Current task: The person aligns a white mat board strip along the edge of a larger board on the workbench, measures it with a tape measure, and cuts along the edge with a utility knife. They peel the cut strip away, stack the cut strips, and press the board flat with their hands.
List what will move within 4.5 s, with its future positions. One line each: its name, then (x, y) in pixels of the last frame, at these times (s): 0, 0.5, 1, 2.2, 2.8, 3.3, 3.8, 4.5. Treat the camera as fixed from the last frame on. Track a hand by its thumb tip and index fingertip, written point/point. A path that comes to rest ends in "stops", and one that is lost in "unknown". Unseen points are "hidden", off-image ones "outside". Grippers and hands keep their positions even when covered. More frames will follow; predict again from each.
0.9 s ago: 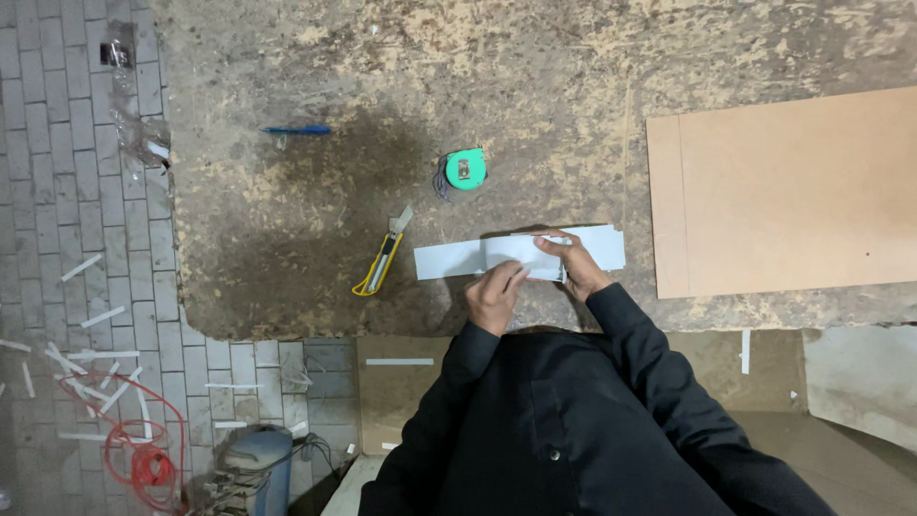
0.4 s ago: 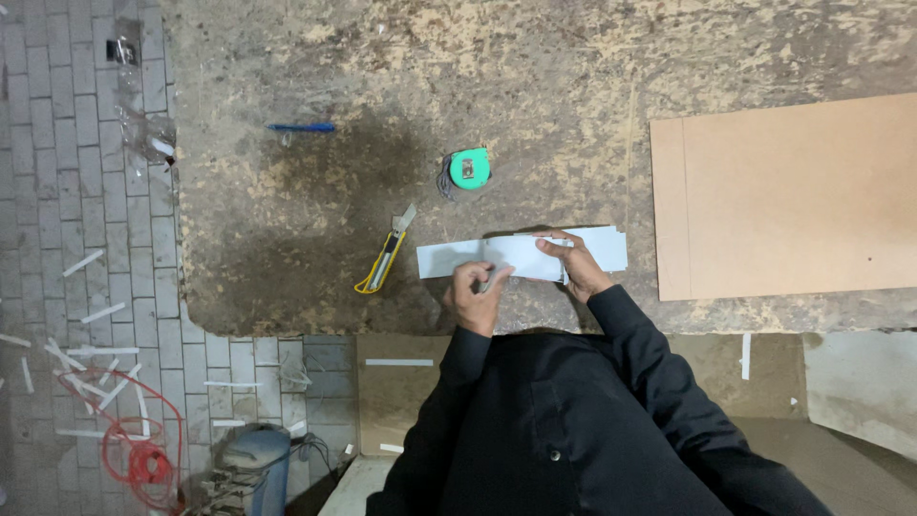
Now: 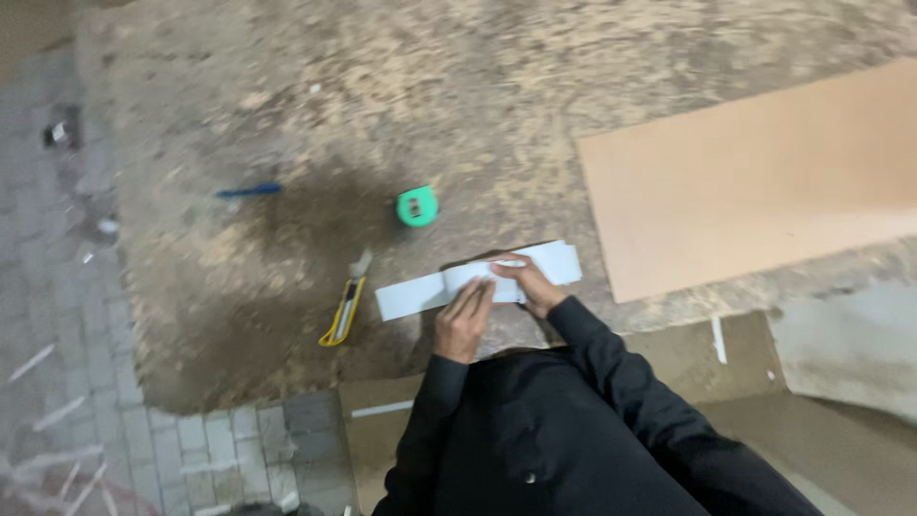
left hand: (485, 305)/(491, 284) (484, 300)/(468, 297) (474, 303)/(442, 294) (484, 300)/(492, 277) (443, 296)/(413, 292) (486, 297)/(479, 292) (455, 296)/(425, 293) (474, 300)/(453, 297)

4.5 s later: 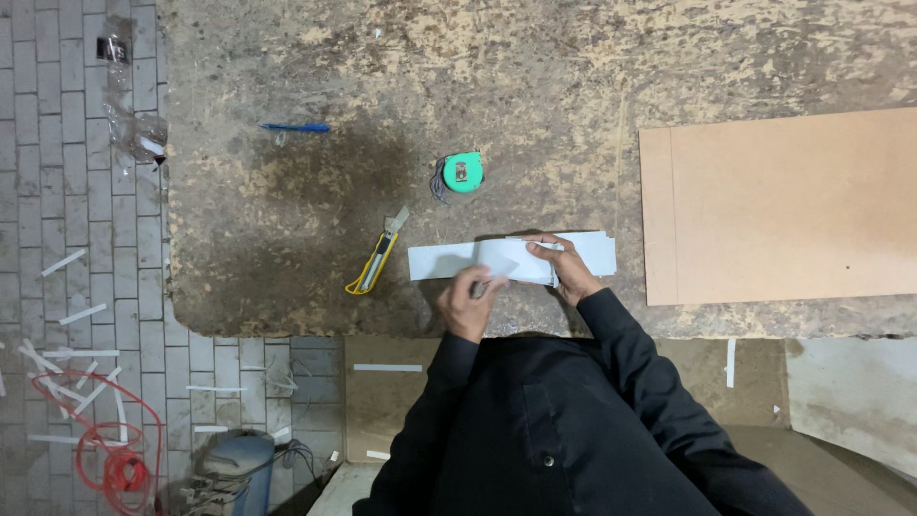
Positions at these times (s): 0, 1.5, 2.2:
left hand: (502, 277)/(482, 270) (514, 280)/(524, 266) (481, 264)/(455, 265)

